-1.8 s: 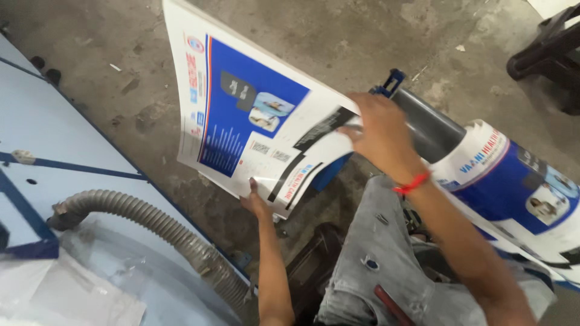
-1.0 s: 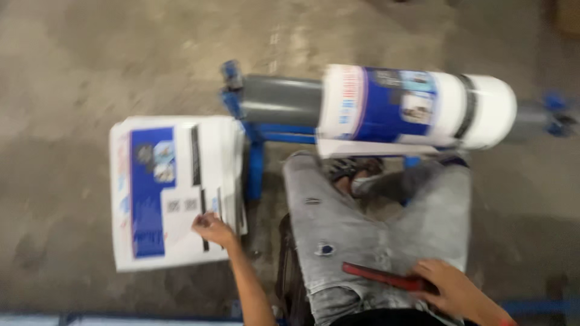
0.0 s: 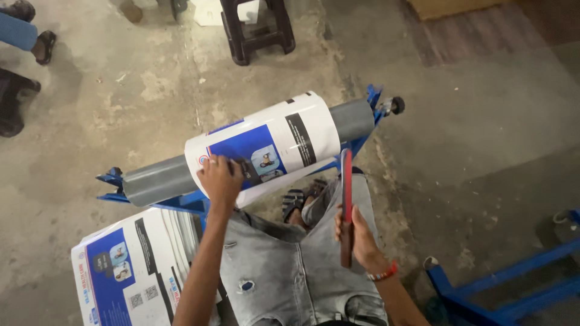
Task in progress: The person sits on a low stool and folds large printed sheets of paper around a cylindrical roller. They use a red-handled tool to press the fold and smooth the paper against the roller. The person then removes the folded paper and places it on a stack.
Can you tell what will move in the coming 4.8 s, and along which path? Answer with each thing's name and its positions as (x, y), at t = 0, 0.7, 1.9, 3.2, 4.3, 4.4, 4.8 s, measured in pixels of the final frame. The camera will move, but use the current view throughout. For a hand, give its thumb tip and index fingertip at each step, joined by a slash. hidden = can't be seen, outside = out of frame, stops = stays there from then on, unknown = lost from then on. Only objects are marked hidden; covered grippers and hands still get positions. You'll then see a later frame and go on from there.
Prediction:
red blade tool with wooden handle: (346, 206) (330, 162) (310, 195) (335, 155) (326, 185) (332, 162) (249, 198)
bundle of printed sheets: (263, 149) (263, 148) (263, 139) (265, 138) (265, 138) (265, 138) (272, 134)
left hand: (232, 163)/(226, 164) (253, 130)/(241, 121) (245, 117)/(234, 119) (246, 140)/(235, 127) (255, 138)/(252, 123) (256, 140)/(251, 125) (265, 145)/(256, 123)
right hand: (357, 207)/(338, 208) (332, 156)/(330, 159) (314, 189)/(314, 193) (338, 148)/(339, 149) (328, 179)/(328, 181) (335, 158)/(335, 159) (252, 183)/(256, 176)

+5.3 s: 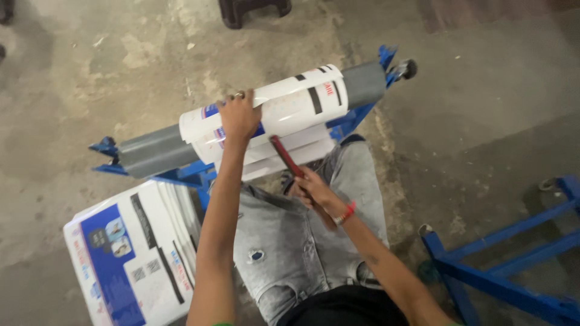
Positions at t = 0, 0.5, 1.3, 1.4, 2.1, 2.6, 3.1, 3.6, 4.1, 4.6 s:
red blade tool with wooden handle: (302, 179) (345, 150) (302, 157) (326, 149) (317, 158) (289, 155) (299, 158) (314, 169) (337, 124) (305, 157)
bundle of printed sheets: (265, 109) (263, 106) (268, 101) (267, 101) (260, 94) (267, 102) (266, 105) (252, 84) (261, 98) (267, 102)
left hand: (260, 107)/(250, 93) (255, 104)/(248, 94) (273, 117)/(255, 92) (276, 121)/(252, 94) (245, 103)/(241, 89) (257, 118)/(252, 94) (271, 126)/(250, 100) (241, 86)/(235, 82) (250, 108)/(244, 91) (271, 128)/(247, 98)
right hand: (297, 179)/(295, 177) (343, 141)/(343, 147) (298, 149)/(296, 150) (321, 136)/(319, 136) (315, 153)/(312, 155) (288, 133)/(287, 135) (292, 145)/(289, 146) (312, 159)/(310, 160) (334, 120)/(333, 122) (298, 140)/(295, 145)

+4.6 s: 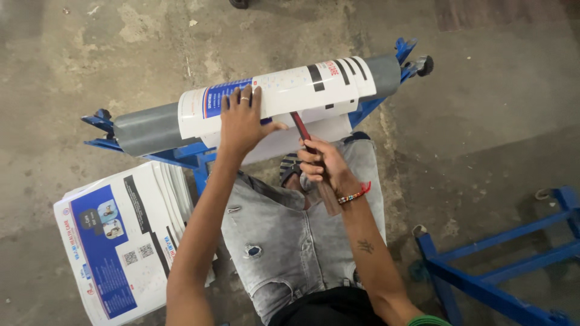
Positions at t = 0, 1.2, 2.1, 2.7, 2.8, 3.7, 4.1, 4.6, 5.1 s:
red blade tool with wooden handle: (314, 158) (293, 146) (309, 164) (294, 159) (284, 165) (314, 159) (340, 119) (317, 165) (312, 170)
bundle of printed sheets: (276, 95) (271, 92) (256, 64) (277, 95) (275, 97) (259, 63) (267, 88) (279, 101) (255, 61)
left hand: (278, 124)/(255, 89) (259, 104)/(255, 80) (241, 63)/(235, 63) (264, 104)/(259, 80) (263, 112)/(257, 86) (238, 74)/(234, 67) (251, 101)/(244, 79) (272, 131)/(253, 97) (241, 66)/(233, 58)
right hand: (308, 140)/(304, 145) (293, 128)/(292, 130) (305, 155)/(303, 160) (290, 137)/(287, 142) (275, 154)/(276, 157) (311, 155)/(309, 159) (335, 117)/(332, 122) (311, 150)/(310, 157) (307, 162)/(307, 169)

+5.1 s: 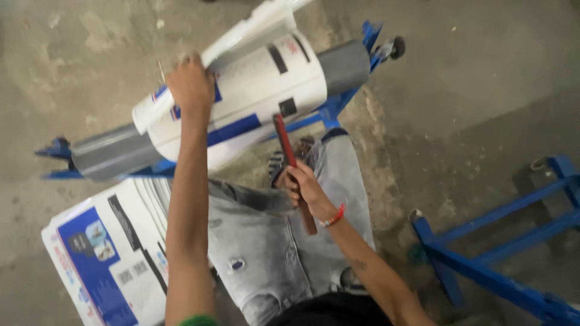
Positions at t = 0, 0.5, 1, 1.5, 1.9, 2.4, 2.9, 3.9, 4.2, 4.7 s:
red blade tool with wooden handle: (295, 172) (320, 121) (295, 164) (298, 173) (336, 114) (273, 172) (278, 159) (274, 148) (318, 121) (246, 187)
bundle of printed sheets: (222, 62) (241, 91) (247, 103) (222, 76) (241, 97) (242, 104) (240, 85) (239, 90) (239, 95) (242, 101)
grey cylindrical roller: (222, 111) (228, 116) (231, 110) (223, 122) (233, 118) (234, 114) (233, 115) (232, 103) (227, 109) (235, 110)
left hand: (207, 69)/(197, 61) (224, 102)/(216, 83) (244, 130)/(223, 102) (205, 85)/(197, 78) (227, 109)/(214, 88) (237, 129)/(218, 101) (218, 104)/(209, 82) (225, 108)/(215, 82) (226, 109)/(213, 83) (227, 114)/(218, 90)
right hand: (289, 164)/(289, 172) (314, 117)/(312, 122) (287, 147)/(285, 154) (294, 166)/(293, 171) (334, 109)/(330, 114) (266, 155)/(264, 164) (276, 152)/(274, 159) (273, 135)/(268, 139) (317, 115)/(313, 120) (231, 178)/(231, 184)

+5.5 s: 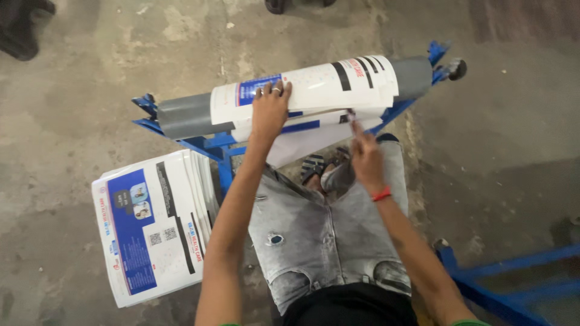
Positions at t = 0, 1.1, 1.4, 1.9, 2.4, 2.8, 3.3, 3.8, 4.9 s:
red blade tool with wooden handle: (361, 145) (355, 125) (309, 149) (333, 139) (378, 126) (308, 150) (346, 137) (369, 129) (343, 167)
bundle of printed sheets: (304, 91) (298, 74) (305, 84) (301, 86) (300, 71) (300, 83) (307, 87) (291, 71) (302, 85)
grey cylindrical roller: (295, 97) (291, 90) (296, 81) (297, 87) (292, 87) (294, 91) (304, 83) (293, 91) (300, 87)
left hand: (282, 103)/(288, 81) (283, 83)/(279, 66) (287, 102)/(285, 74) (284, 90)/(281, 71) (282, 81)/(280, 63) (283, 90)/(283, 68) (286, 94)/(287, 74) (275, 84)/(271, 70) (281, 93)/(284, 75)
right hand: (354, 141)/(351, 121) (355, 115)/(347, 122) (305, 138)/(300, 146) (332, 137)/(326, 146) (378, 129)/(368, 136) (307, 140)/(302, 144) (341, 125)/(335, 134) (368, 130)/(358, 137) (341, 173)/(339, 181)

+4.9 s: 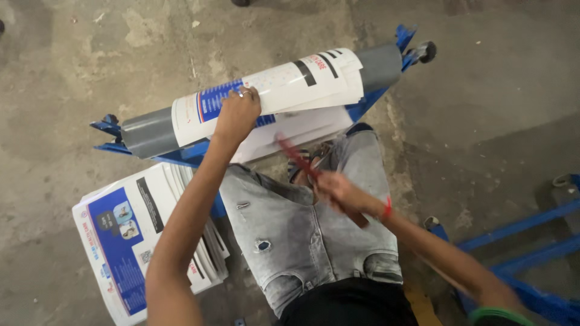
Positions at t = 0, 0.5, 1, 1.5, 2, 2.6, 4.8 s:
red blade tool with wooden handle: (319, 179) (340, 282) stops
bundle of printed sheets: (267, 95) (267, 134) (282, 157) (310, 156) (297, 141) (237, 185) (332, 150)
grey cylindrical roller: (263, 101) (260, 120) stops
left hand: (247, 106)/(247, 87) (263, 176)/(262, 152) (269, 230)/(274, 203) (225, 202)/(221, 194) (196, 205)/(216, 181) (199, 263)/(207, 251) (233, 223)/(244, 209)
right hand: (319, 184)/(319, 191) (395, 130)/(385, 131) (363, 154)/(358, 143) (400, 187)/(388, 177) (388, 168)/(379, 156) outside (400, 14)/(416, 2)

